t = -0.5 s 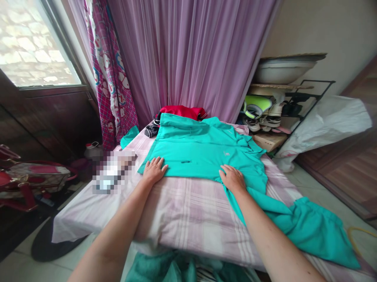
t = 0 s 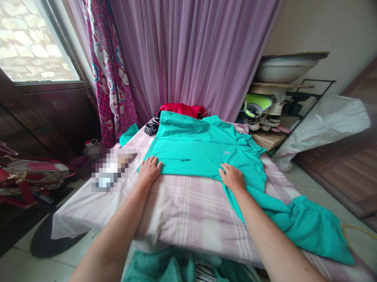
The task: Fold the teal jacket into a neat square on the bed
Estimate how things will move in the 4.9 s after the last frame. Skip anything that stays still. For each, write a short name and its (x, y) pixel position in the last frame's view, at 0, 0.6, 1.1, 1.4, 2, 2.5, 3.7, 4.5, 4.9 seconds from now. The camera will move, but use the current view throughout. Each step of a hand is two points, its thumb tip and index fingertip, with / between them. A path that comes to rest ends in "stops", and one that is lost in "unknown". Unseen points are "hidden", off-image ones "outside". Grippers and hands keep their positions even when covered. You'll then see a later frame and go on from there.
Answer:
left hand: (162, 162)/(159, 158) (161, 163)/(158, 157) (171, 168)/(171, 161) (171, 168)/(171, 161) (171, 168)/(171, 161) (170, 168)/(170, 161) (170, 168)/(170, 161) (161, 164)/(157, 158) (146, 162)/(145, 158)
right hand: (221, 169)/(220, 165) (221, 169)/(219, 165) (199, 167)/(203, 159) (205, 166)/(205, 162) (207, 162)/(204, 163) (278, 157)/(269, 159) (232, 166)/(234, 160) (230, 171)/(231, 166) (231, 171)/(232, 166)

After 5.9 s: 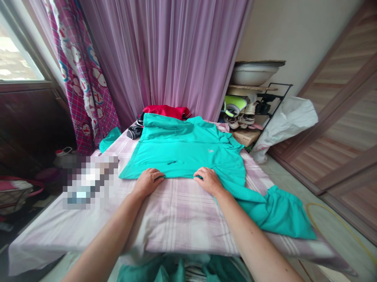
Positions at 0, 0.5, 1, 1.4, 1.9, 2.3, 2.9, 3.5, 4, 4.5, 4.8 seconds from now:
left hand: (164, 178)/(165, 177) (161, 174)/(160, 177) (156, 178)/(155, 176) (154, 175)/(153, 176) (147, 174)/(147, 176) (148, 176)/(146, 177) (141, 174)/(138, 179) (141, 175)/(142, 173) stops

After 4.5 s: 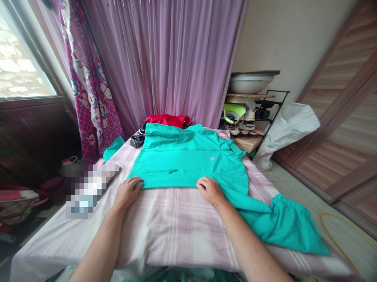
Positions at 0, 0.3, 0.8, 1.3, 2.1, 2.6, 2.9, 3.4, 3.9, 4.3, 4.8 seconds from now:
left hand: (142, 183)/(143, 181) (141, 183)/(143, 181) (141, 183)/(143, 181) (141, 183)/(143, 181) (134, 181)/(131, 178) (135, 182)/(133, 177) (135, 181)/(135, 177) (137, 181)/(135, 178) (136, 180)/(137, 179) (132, 182)/(132, 178) (157, 173)/(156, 167)
right hand: (198, 185)/(196, 186) (198, 184)/(196, 186) (198, 184)/(196, 186) (198, 184)/(196, 187) (198, 185)/(196, 186) (223, 167)/(222, 167) (239, 169)/(246, 168) (244, 171)/(243, 168) (199, 175)/(200, 168) (203, 177)/(202, 171) (203, 178)/(203, 171)

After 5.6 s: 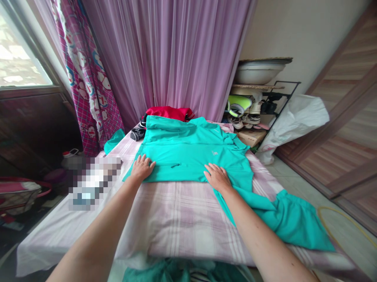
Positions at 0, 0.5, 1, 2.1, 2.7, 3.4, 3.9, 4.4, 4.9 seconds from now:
left hand: (155, 163)/(151, 162) (150, 158)/(147, 153) (153, 151)/(148, 147) (147, 168)/(148, 161) (150, 165)/(151, 164) (151, 174)/(150, 166) stops
right hand: (206, 172)/(205, 166) (206, 172)/(205, 166) (206, 173)/(204, 167) (206, 174)/(203, 167) (205, 171)/(204, 165) (228, 167)/(230, 162) (232, 169)/(233, 165) stops

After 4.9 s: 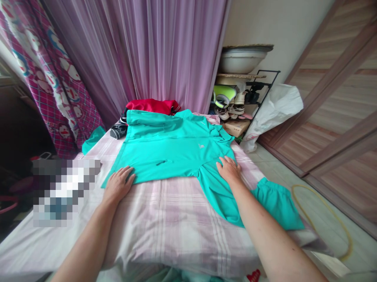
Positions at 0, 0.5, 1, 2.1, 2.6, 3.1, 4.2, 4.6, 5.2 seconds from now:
left hand: (134, 176)/(133, 169) (134, 176)/(133, 169) (134, 176)/(134, 169) (140, 183)/(139, 175) (140, 184)/(139, 175) (136, 184)/(135, 175) (129, 180)/(131, 179) (132, 182)/(132, 179) (127, 182)/(129, 180)
right hand: (218, 163)/(219, 158) (234, 163)/(236, 160) (233, 163)/(232, 161) (225, 163)/(226, 158) (199, 177)/(193, 176) (199, 176)/(193, 173) stops

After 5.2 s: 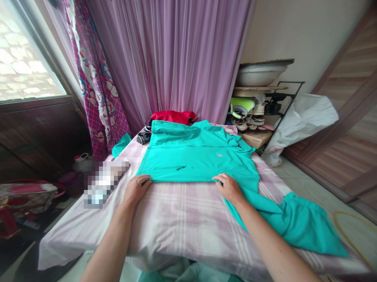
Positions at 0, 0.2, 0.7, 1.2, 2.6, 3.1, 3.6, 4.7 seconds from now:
teal jacket: (199, 158) (200, 157) (200, 157) (200, 159) (200, 157) (201, 158) (197, 144) (200, 156)
left hand: (152, 181)/(153, 179) (151, 182)/(152, 179) (149, 180)/(150, 179) (148, 181)/(149, 179) (145, 180)/(146, 177) (140, 178)/(141, 178) (149, 147)/(148, 144) (150, 179)/(149, 176)
right hand: (218, 182)/(211, 179) (218, 182)/(211, 179) (218, 182)/(211, 179) (218, 182)/(211, 180) (231, 196)/(227, 182) (250, 191)/(252, 194) (237, 129)/(235, 127) (243, 176)/(241, 175)

